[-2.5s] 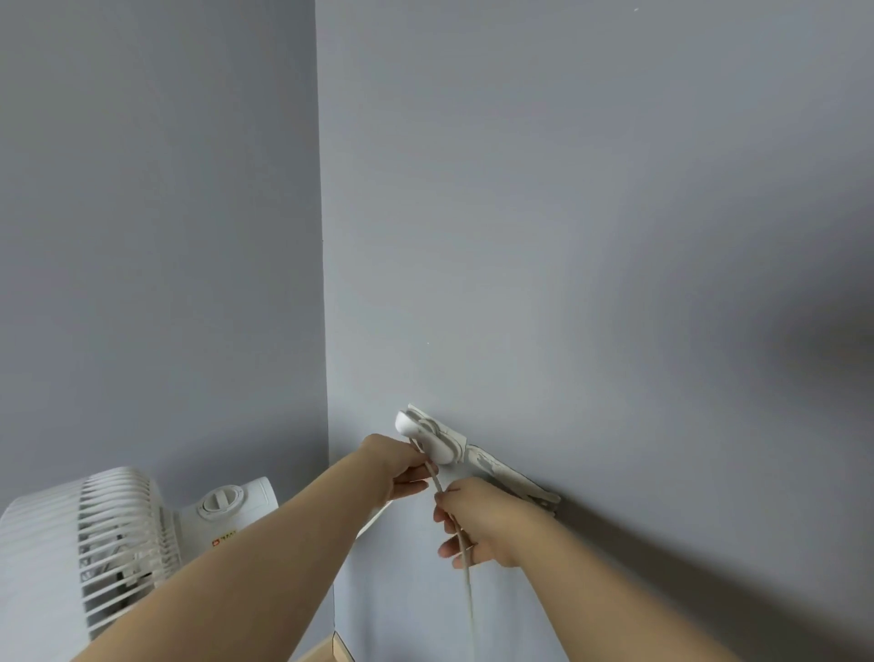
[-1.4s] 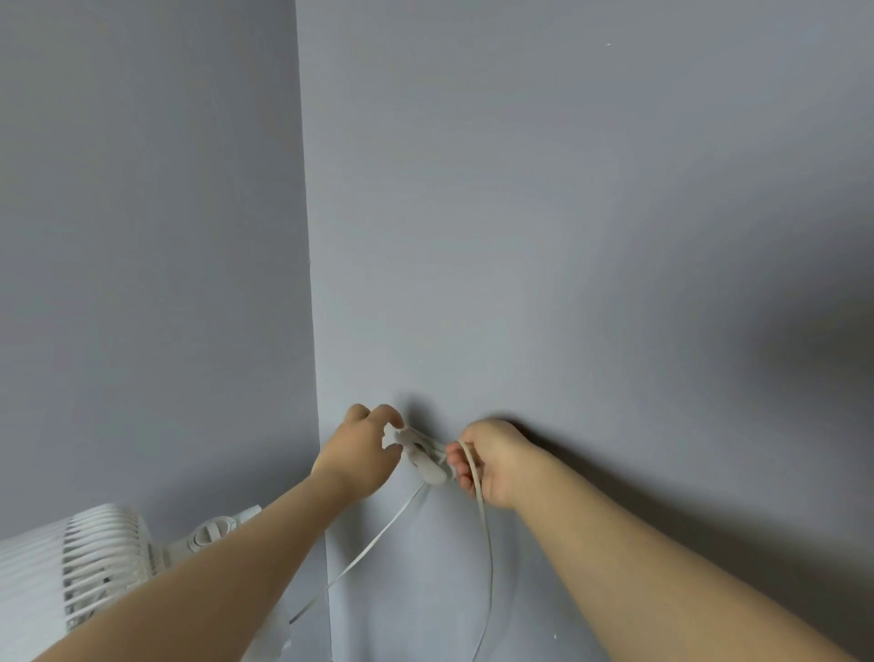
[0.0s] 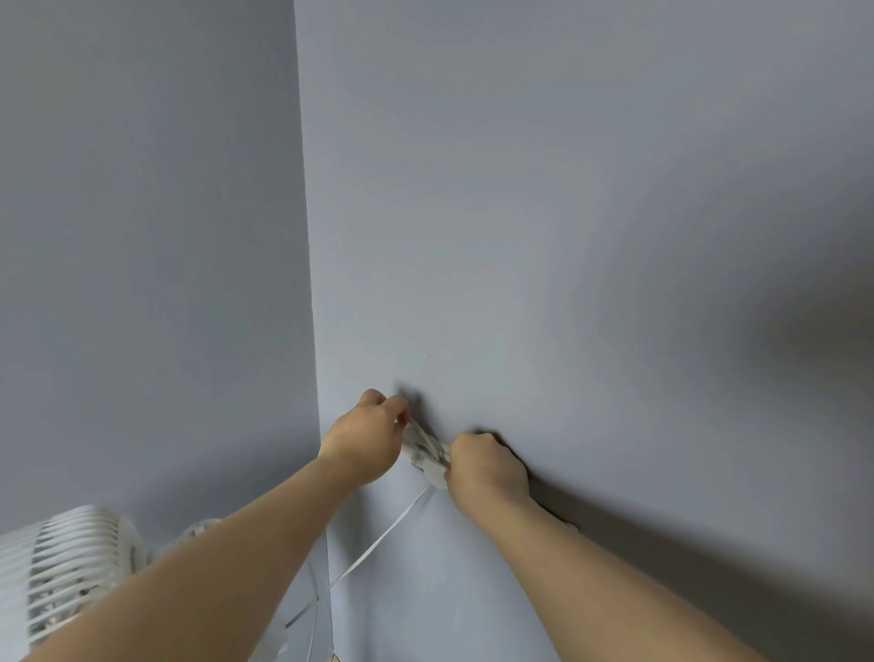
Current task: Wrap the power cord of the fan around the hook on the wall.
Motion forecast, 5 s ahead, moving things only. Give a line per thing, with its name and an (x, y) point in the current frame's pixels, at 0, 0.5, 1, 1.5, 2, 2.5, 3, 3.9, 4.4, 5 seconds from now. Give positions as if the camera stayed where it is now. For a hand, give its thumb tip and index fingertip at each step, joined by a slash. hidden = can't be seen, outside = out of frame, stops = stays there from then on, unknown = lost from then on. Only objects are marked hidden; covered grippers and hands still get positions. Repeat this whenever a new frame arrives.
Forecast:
white fan power cord: (426, 438) (423, 441) (424, 449) (407, 478) (430, 508) (460, 478) (471, 466) (419, 437) stops
left hand: (393, 417)/(398, 417) (362, 430)/(392, 421) (385, 477)/(395, 484) (396, 499)/(409, 505) (418, 489)/(425, 497) (404, 476)/(449, 457) (412, 470)/(431, 453) (371, 424)/(394, 418) (418, 435)/(399, 420) (435, 446)/(404, 427)
right hand: (461, 460)/(459, 451) (463, 462)/(458, 458) (463, 461)/(459, 458) (448, 483)/(456, 483) (445, 531)/(440, 565) (489, 494)/(483, 481) (465, 468)/(456, 471) (450, 449)/(436, 462) (456, 462)/(447, 460) (457, 460)/(447, 457)

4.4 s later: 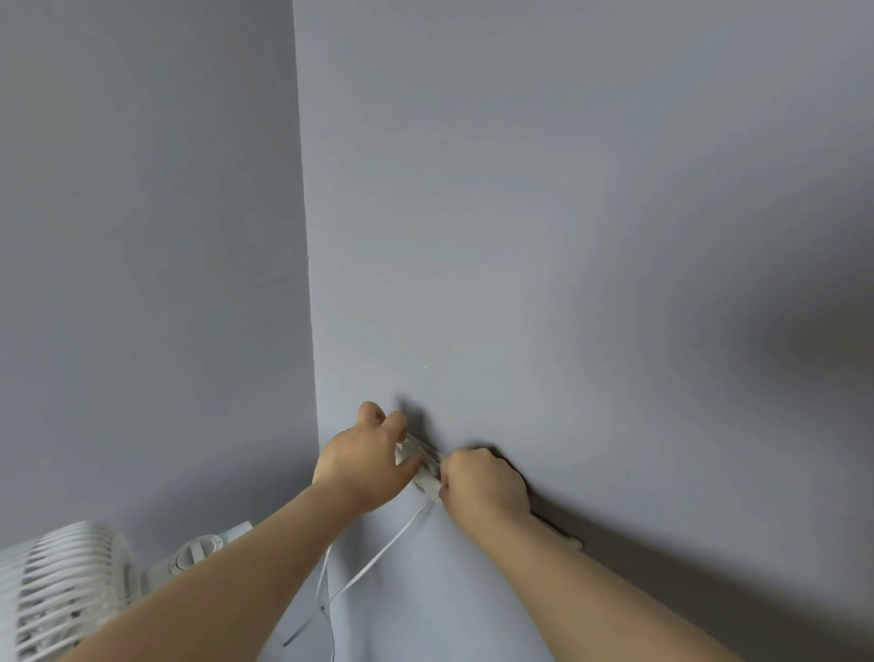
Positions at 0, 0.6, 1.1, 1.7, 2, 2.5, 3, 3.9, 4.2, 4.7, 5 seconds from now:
white fan power cord: (425, 452) (422, 449) (417, 454) (409, 495) (435, 516) (455, 519) (460, 495) (424, 450) stops
left hand: (418, 448)/(399, 433) (436, 459)/(403, 440) (436, 459)/(394, 465) (394, 491)/(410, 497) (406, 511)/(428, 508) (424, 504)/(470, 461) (407, 517)/(447, 492) (399, 442)/(403, 448) (379, 432)/(414, 446) (387, 429)/(397, 430) (386, 441)/(390, 453)
right hand: (457, 475)/(448, 473) (458, 474)/(447, 470) (458, 475)/(450, 475) (451, 493)/(453, 492) (451, 541)/(448, 556) (497, 539)/(493, 533) (505, 501)/(491, 502) (453, 470)/(453, 478) (433, 486)/(440, 500) (459, 476)/(457, 472) (456, 476)/(454, 475)

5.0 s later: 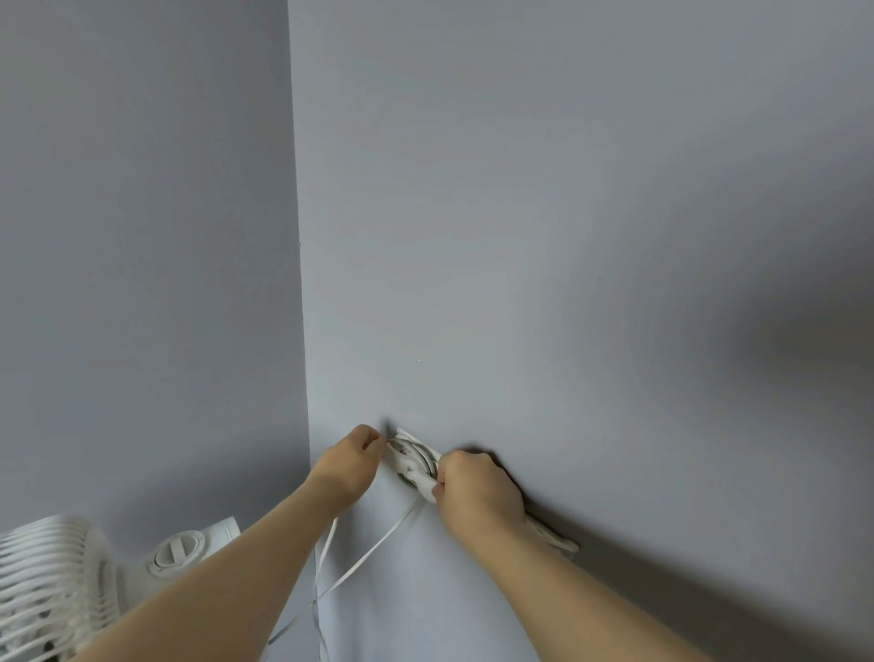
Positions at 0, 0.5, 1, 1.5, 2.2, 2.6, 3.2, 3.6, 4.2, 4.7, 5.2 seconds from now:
white fan power cord: (417, 453) (420, 457) (416, 460) (427, 468) (443, 486) (425, 464) (415, 446) (422, 455) (420, 458) (415, 450) (411, 452)
left hand: (378, 436)/(381, 449) (383, 482)/(394, 484) (400, 510)/(402, 504) (393, 482)/(403, 472) (397, 513)/(438, 494) (409, 454)/(407, 465) (386, 422)/(392, 432) (368, 450)/(416, 434) (387, 463)/(405, 445) (375, 441)/(400, 426) (361, 460)/(388, 436)
right hand: (450, 474)/(448, 473) (439, 475)/(447, 475) (436, 502)/(439, 497) (455, 518)/(457, 547) (481, 481)/(474, 488) (448, 466)/(443, 476) (445, 465)/(453, 479) (429, 474)/(432, 469) (445, 480)/(441, 480) (447, 466)/(441, 463) (444, 467)/(439, 463)

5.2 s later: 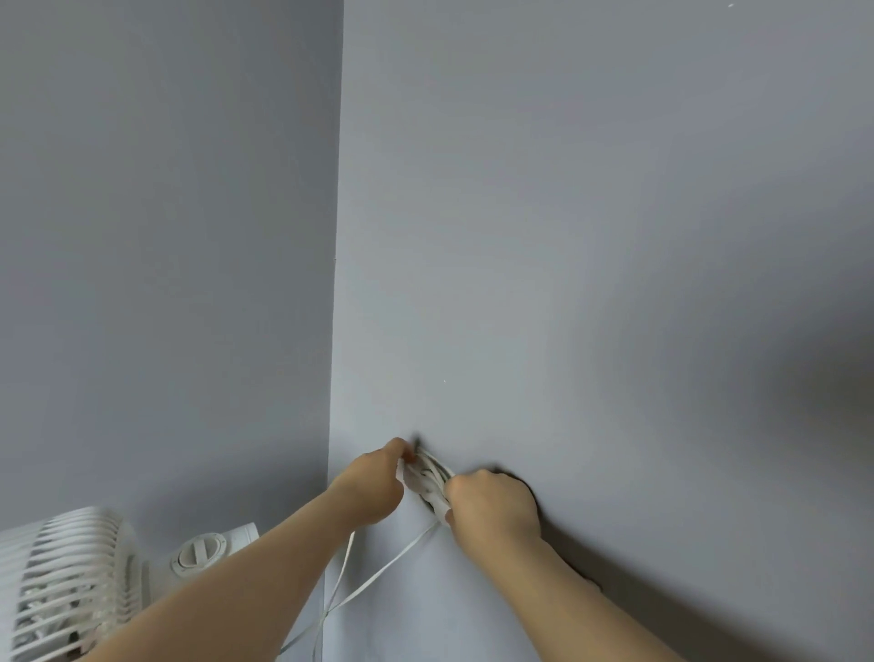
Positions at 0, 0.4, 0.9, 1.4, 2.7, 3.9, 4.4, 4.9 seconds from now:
white fan power cord: (432, 472) (436, 477) (438, 480) (450, 490) (440, 485) (440, 480) (444, 484) (455, 497)
left hand: (382, 477)/(410, 454) (410, 512)/(408, 505) (420, 533)/(425, 530) (421, 488)/(429, 493) (414, 477)/(425, 480) (420, 533)/(430, 537) (415, 509)/(423, 514) (412, 519)/(456, 505)
right hand: (464, 491)/(459, 486) (467, 491)/(456, 475) (445, 537)/(456, 548) (471, 537)/(480, 569) (448, 496)/(449, 502) (481, 518)/(474, 523) (466, 555)/(464, 597) (506, 575)/(498, 565)

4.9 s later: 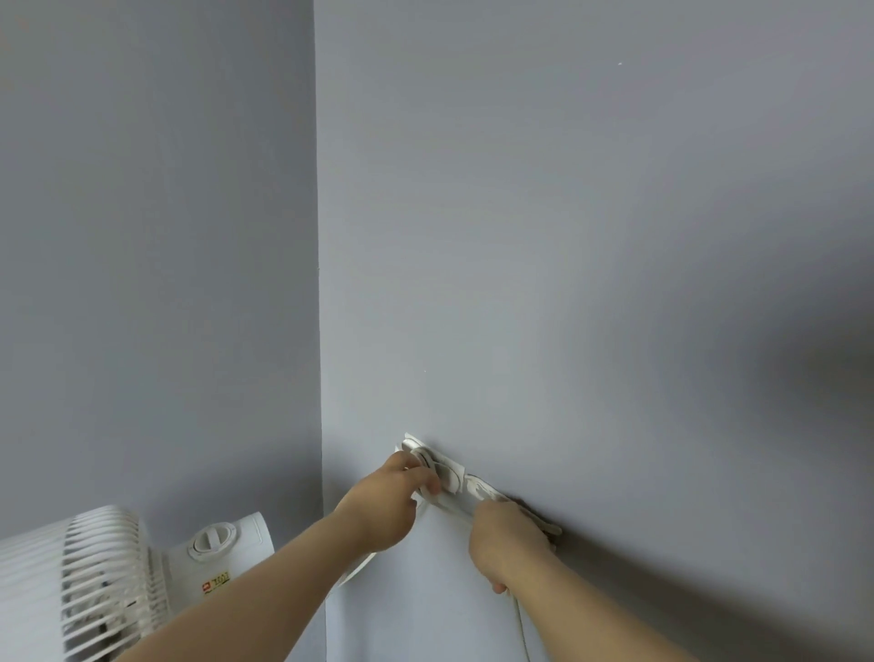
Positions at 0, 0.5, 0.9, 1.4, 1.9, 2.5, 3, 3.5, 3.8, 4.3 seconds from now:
white fan power cord: (440, 471) (450, 473) (449, 466) (443, 465) (423, 452) (427, 457) stops
left hand: (403, 492)/(441, 479) (430, 471)/(441, 475) (448, 474)/(441, 472) (442, 472)/(435, 457) (394, 436)/(410, 441) (403, 423)/(405, 438) (410, 431)/(390, 440) (404, 431)/(397, 440) (401, 437)/(401, 443) (404, 445)/(398, 444)
right hand: (485, 531)/(479, 526) (463, 468)/(461, 481) (459, 456)/(456, 460) (438, 457)/(448, 464) (444, 476)/(432, 480) (444, 473)/(438, 484) (438, 477)/(437, 489) (435, 475)/(433, 487) (434, 479)/(432, 490) (433, 482)/(430, 492)

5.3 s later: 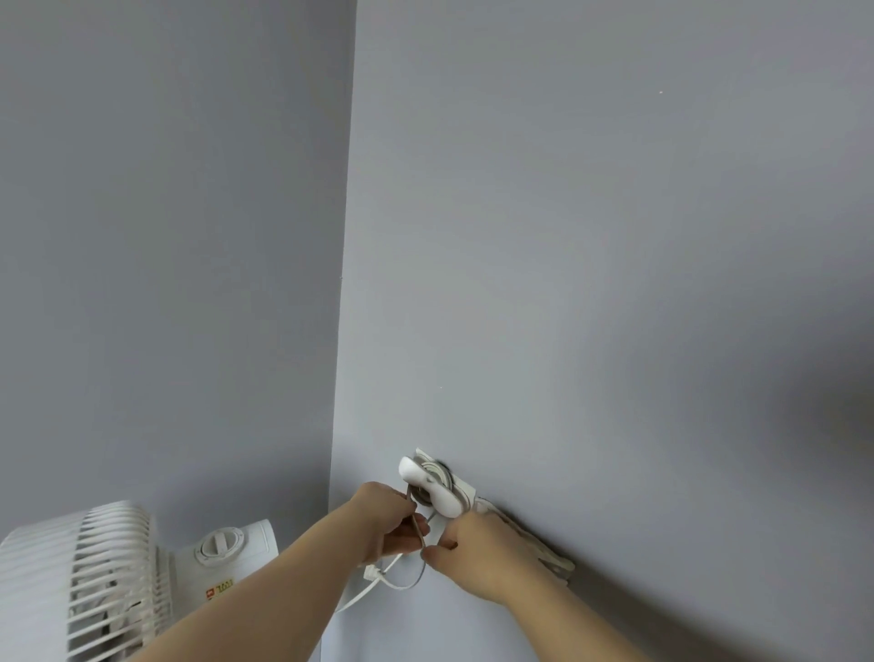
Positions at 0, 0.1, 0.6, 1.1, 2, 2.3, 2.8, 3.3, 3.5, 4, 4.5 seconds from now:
left hand: (407, 510)/(417, 513) (411, 511)/(421, 515) (418, 503)/(428, 507) (409, 488)/(423, 458) (398, 514)/(437, 500) (437, 485)/(449, 450) (423, 413)/(419, 428) (410, 394)/(414, 401) (408, 424)/(377, 398) (414, 455)/(387, 399) (412, 458)/(415, 451)
right hand: (425, 545)/(454, 550) (422, 554)/(459, 570) (436, 539)/(451, 528) (450, 513)/(461, 519) (477, 490)/(476, 491) (465, 455)/(456, 451) (467, 417)/(477, 414) (433, 492)/(441, 490) (450, 495)/(450, 496) stops

